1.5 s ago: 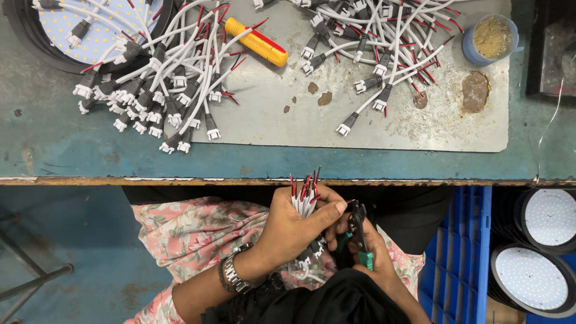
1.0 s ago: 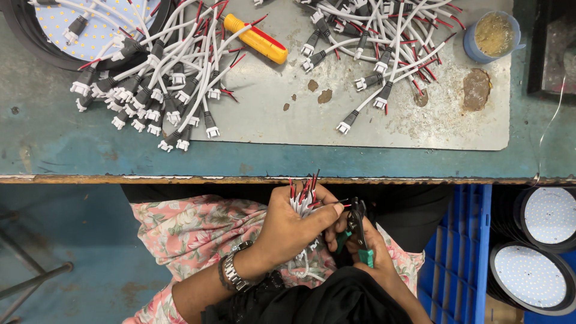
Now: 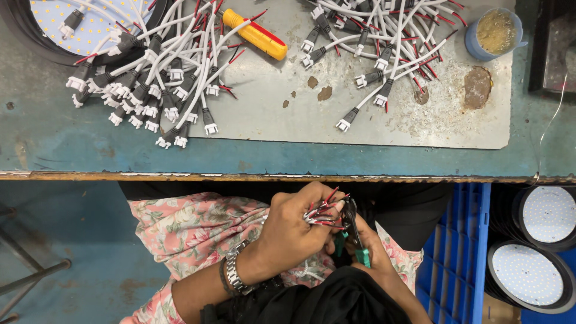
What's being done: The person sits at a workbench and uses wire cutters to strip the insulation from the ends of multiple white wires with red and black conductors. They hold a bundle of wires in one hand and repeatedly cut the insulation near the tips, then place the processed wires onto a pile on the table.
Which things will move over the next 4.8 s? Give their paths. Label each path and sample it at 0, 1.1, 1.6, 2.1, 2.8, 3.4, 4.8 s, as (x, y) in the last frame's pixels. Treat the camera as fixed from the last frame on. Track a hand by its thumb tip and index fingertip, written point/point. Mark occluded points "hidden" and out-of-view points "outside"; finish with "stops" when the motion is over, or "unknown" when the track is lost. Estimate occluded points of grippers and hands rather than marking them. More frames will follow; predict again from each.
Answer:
bundle of white wires with red and black tips: (311, 217) (312, 220) (308, 242) (320, 209) (311, 213) (309, 215) (305, 215)
green-handled wire cutters: (352, 230) (353, 233) (417, 254) (405, 225) (365, 231) (358, 235) (354, 236)
left hand: (339, 208)/(340, 205) (338, 218)/(335, 202) (338, 225)/(337, 216) (341, 207)/(337, 193) (342, 209)/(341, 212) (344, 213)/(344, 216) (337, 211)/(342, 210)
right hand: (339, 266)/(333, 214) (346, 270)/(332, 220) (428, 245)/(438, 229) (394, 261)/(396, 219) (358, 273)/(350, 234) (340, 271)/(337, 223) (345, 265)/(342, 236)

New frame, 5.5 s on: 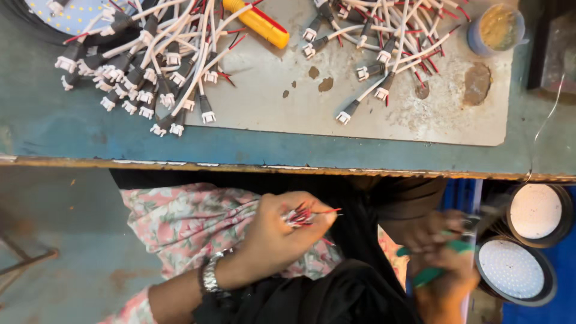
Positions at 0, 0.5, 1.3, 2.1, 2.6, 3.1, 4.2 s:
bundle of white wires with red and black tips: (293, 219) (305, 216) (298, 221) (299, 224) (260, 216) (304, 201) (300, 207)
green-handled wire cutters: (455, 243) (355, 232) (358, 233) (357, 234) (530, 263) (390, 227) (350, 228)
left hand: (331, 207)/(330, 208) (329, 216)/(340, 194) (328, 230)/(333, 199) (330, 236)/(333, 207) (305, 199)/(306, 175) (318, 195)/(320, 185) (332, 206)/(337, 210)
right hand: (438, 253)/(444, 225) (350, 212)/(338, 223) (343, 211)/(334, 209) (327, 261)/(331, 226) (536, 247)/(542, 217) (378, 265)/(376, 220) (335, 263)/(331, 229)

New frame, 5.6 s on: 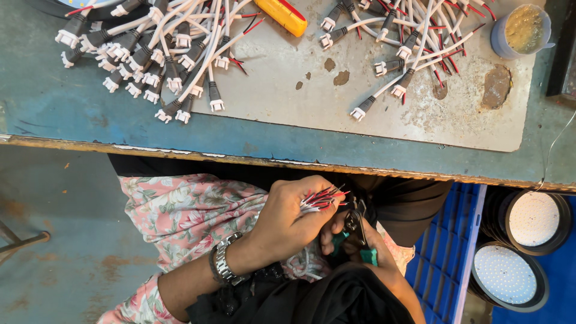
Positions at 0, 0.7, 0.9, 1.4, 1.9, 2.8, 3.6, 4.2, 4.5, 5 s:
bundle of white wires with red and black tips: (309, 206) (315, 208) (314, 209) (309, 209) (307, 202) (306, 233) (291, 207) (298, 214) (302, 218) (305, 220)
green-handled wire cutters: (357, 229) (352, 223) (351, 223) (348, 225) (348, 227) (352, 238) (400, 223) (352, 230) stops
left hand: (337, 203)/(340, 210) (330, 208)/(329, 201) (328, 209)/(334, 205) (337, 205)/(339, 200) (334, 199)/(333, 197) (340, 231)/(339, 227) (323, 205)/(324, 208) (326, 212)/(329, 209) (329, 216)/(332, 203) (327, 221)/(333, 204)
right hand: (343, 268)/(335, 230) (346, 263)/(330, 220) (352, 263)/(331, 213) (344, 266)/(334, 206) (343, 261)/(332, 220) (337, 255)/(340, 245) (387, 249)/(379, 216) (343, 209)/(330, 217) (327, 234)/(314, 219) (326, 250)/(325, 222)

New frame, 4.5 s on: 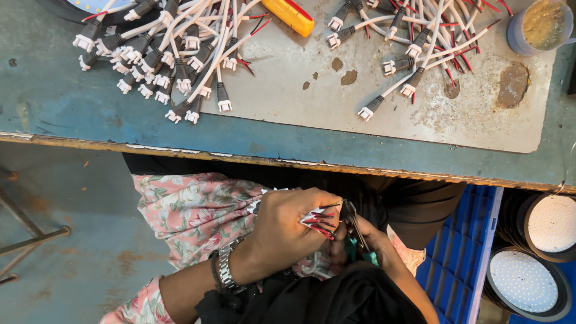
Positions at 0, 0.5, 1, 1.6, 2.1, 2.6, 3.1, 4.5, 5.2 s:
bundle of white wires with red and black tips: (306, 218) (310, 220) (310, 221) (307, 235) (308, 209) (313, 206) (315, 216) (255, 225) (316, 206)
green-handled wire cutters: (356, 234) (356, 233) (355, 234) (356, 237) (411, 235) (357, 232) (357, 230) (494, 247) (379, 228)
left hand: (334, 216)/(337, 203) (332, 221)/(337, 204) (333, 219)/(336, 208) (335, 235)/(342, 214) (331, 206)/(325, 193) (331, 206)/(325, 199) (333, 215)/(342, 204) (317, 221)/(320, 219) (326, 193)/(330, 169)
right hand: (333, 234)/(321, 219) (333, 251)/(331, 222) (354, 261)/(345, 230) (365, 246)/(347, 234) (386, 269)/(393, 231) (339, 242)/(343, 233) (339, 254)/(336, 230) (460, 240)/(473, 221) (391, 242)/(364, 209)

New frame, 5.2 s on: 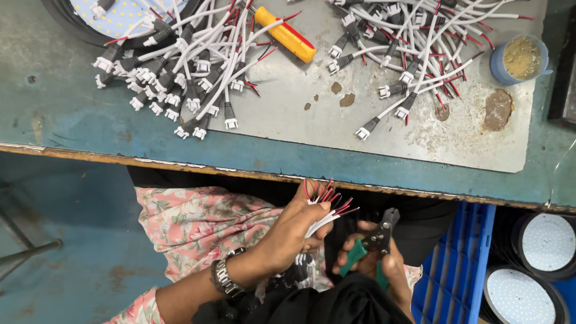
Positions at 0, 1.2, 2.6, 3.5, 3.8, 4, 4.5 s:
bundle of white wires with red and black tips: (315, 221) (324, 224) (311, 222) (313, 222) (316, 236) (247, 231) (306, 232)
green-handled wire cutters: (376, 243) (362, 241) (358, 241) (357, 240) (363, 249) (452, 265) (361, 255)
left hand: (324, 207)/(329, 184) (356, 223)/(357, 217) (339, 225)/(337, 210) (344, 219)/(342, 214) (349, 235)/(347, 229) (317, 214)/(315, 218) (329, 232)/(331, 219)
right hand: (388, 256)/(361, 225) (353, 271)/(345, 218) (352, 274)/(349, 221) (353, 257)/(341, 223) (345, 257)/(349, 231) (438, 252)/(445, 239) (342, 278)/(341, 256)

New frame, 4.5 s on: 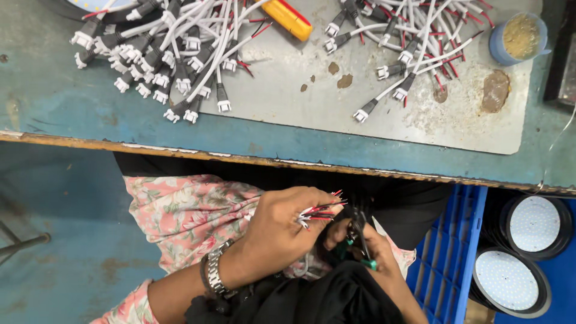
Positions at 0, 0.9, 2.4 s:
bundle of white wires with red and black tips: (306, 216) (302, 226) (272, 205)
green-handled wire cutters: (359, 238) (356, 237) (416, 227)
left hand: (329, 215)/(331, 202) (325, 235)/(337, 206) (304, 199)/(306, 196)
right hand: (341, 261)/(340, 240) (331, 255)/(328, 234) (403, 243)/(403, 222)

